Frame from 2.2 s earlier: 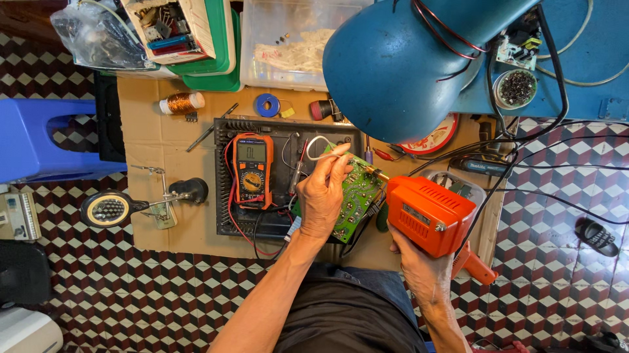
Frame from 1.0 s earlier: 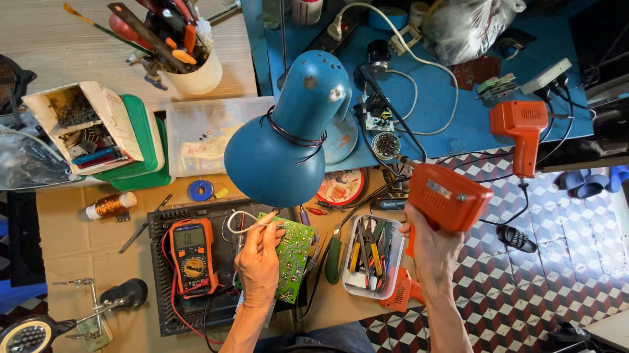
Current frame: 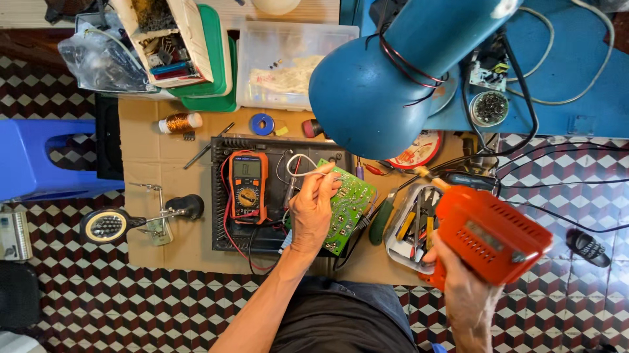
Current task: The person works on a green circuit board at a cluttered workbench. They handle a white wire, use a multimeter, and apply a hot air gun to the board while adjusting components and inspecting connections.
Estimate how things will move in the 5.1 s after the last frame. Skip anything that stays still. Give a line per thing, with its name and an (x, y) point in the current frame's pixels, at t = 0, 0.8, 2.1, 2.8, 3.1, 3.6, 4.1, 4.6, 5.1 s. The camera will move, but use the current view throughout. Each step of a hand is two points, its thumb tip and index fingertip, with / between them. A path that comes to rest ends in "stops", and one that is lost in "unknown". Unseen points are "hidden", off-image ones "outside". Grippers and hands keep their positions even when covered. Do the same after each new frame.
orange soldering gun: (488, 233) (424, 230) (415, 224) (415, 224) (415, 225) (416, 225) (415, 224) (421, 230) (436, 239)
white wire: (295, 163) (294, 167) (296, 166) (297, 167) (297, 166) (298, 167) (306, 171) (329, 176) (342, 184)
left hand: (330, 177)/(332, 165) (330, 178)/(332, 167) (331, 178)/(332, 167) (332, 178)/(333, 167) (332, 178)/(333, 168) (331, 179)/(333, 168) (334, 179)/(335, 167) (344, 180)/(341, 177) (349, 183)/(351, 168)
right hand: (438, 240)/(439, 239) (386, 242)/(390, 238) (379, 240)/(386, 231) (380, 237)/(386, 231) (380, 239)/(386, 233) (381, 239)/(386, 234) (381, 241)/(387, 234) (383, 243)/(396, 228) (397, 250)/(399, 245)

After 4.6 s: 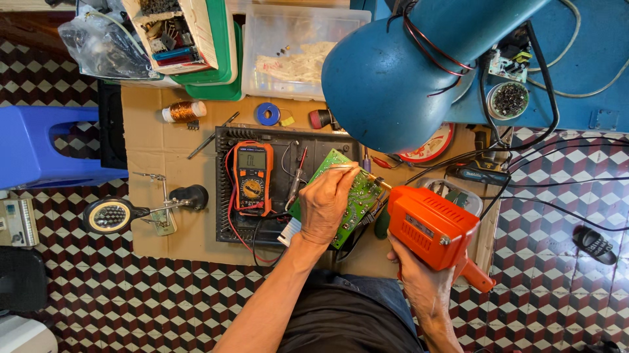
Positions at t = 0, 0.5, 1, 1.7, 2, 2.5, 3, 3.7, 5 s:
orange soldering gun: (432, 225) (447, 234) (461, 235) (579, 164) (579, 165) (594, 177) (469, 229) (434, 228) (431, 223)
white wire: (338, 167) (352, 176) (366, 177) (370, 181) (374, 180) (378, 184) (317, 166) (306, 164) (312, 164)
left hand: (354, 171)/(351, 168) (359, 174)/(362, 159) (363, 179)/(365, 172) (367, 178)/(365, 171) (367, 177)/(369, 166) (371, 178)/(373, 166) (342, 170)/(341, 159) (345, 170)/(345, 162) (348, 171)/(348, 163)
right hand: (392, 237)/(405, 222) (406, 244)/(407, 239) (417, 240)/(420, 235) (521, 168)/(525, 166) (520, 169)/(527, 167) (534, 175)/(540, 173) (426, 243)/(419, 232) (395, 243)/(394, 238) (393, 236)/(397, 229)

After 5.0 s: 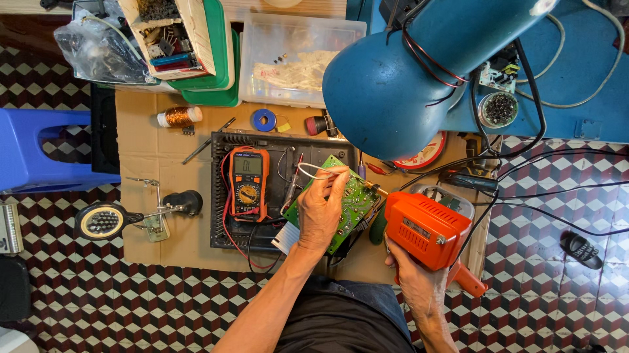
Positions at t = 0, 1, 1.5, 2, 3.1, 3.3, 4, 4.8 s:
orange soldering gun: (427, 228) (426, 227) (427, 227) (429, 227) (429, 230) (430, 231) (436, 234) (438, 235)
white wire: (310, 171) (310, 170) (309, 171) (309, 170) (328, 179) (334, 180) (343, 175) (362, 195)
left hand: (346, 177)/(345, 169) (346, 177)/(345, 169) (346, 177)/(345, 169) (345, 177)/(346, 169) (349, 181)/(349, 173) (351, 180)/(349, 174) (357, 177)/(355, 172) (361, 184)/(361, 172)

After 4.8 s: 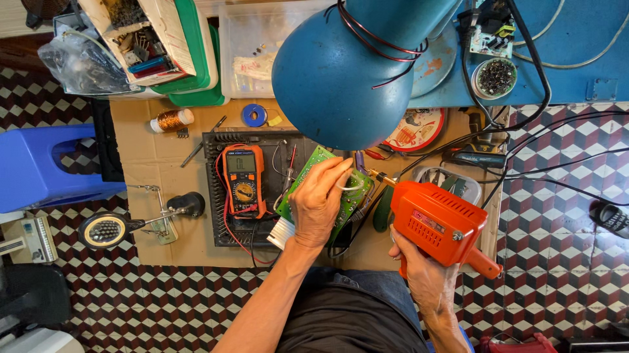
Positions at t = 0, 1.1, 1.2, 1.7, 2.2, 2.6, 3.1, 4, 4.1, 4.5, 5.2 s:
white wire: (351, 185) (283, 205) (283, 205) (283, 204) (284, 204) (284, 203) (283, 203) (284, 203) (281, 203) (282, 203) (288, 193)
left hand: (348, 174)/(347, 162) (328, 183)/(327, 172) (329, 183)/(328, 172) (330, 183)/(328, 173) (330, 183)/(328, 173) (330, 183)/(328, 173) (330, 183)/(328, 173) (331, 182)/(331, 173) (331, 182)/(331, 173) (332, 182)/(333, 173) (329, 180)/(327, 173)
right hand: (396, 232)/(398, 231) (392, 238)/(389, 236) (390, 236)/(391, 235) (389, 237)/(386, 234) (387, 235)/(385, 230) (388, 234)/(391, 233) (386, 233)/(389, 230) (394, 235)/(394, 233) (395, 237)/(393, 237) (393, 238)/(394, 244) (392, 238)/(392, 243)

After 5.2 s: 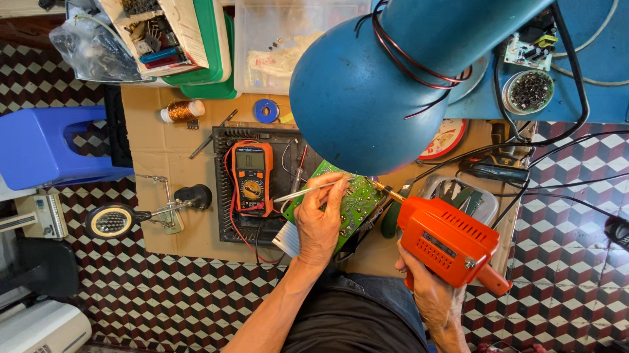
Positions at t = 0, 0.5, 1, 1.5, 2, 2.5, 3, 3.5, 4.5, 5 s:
white wire: (298, 194) (288, 193) (299, 179) (300, 179) (298, 181) (300, 185) (295, 189) stops
right hand: (403, 247)/(402, 252) (402, 249)/(402, 255) (403, 250)/(403, 253) (403, 249)/(403, 245) (401, 250)/(402, 244) (401, 250)/(402, 245) (401, 252)/(399, 251) (400, 248)/(400, 250) (406, 263)/(402, 248) (402, 253)/(397, 249)

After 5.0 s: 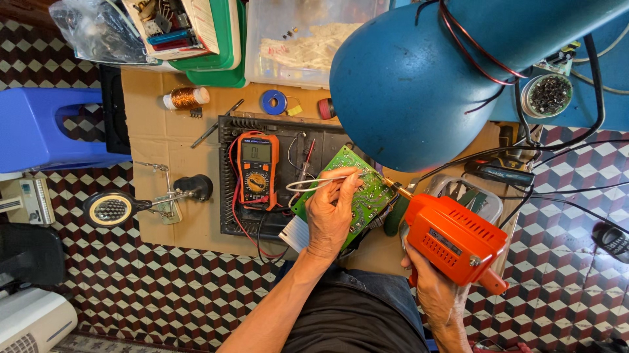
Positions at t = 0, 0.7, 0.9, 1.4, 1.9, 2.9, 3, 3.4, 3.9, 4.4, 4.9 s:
white wire: (304, 184) (304, 185) (304, 185) (304, 188) (306, 186) (315, 184) (315, 184) (317, 185) (319, 186) (326, 180) (331, 181)

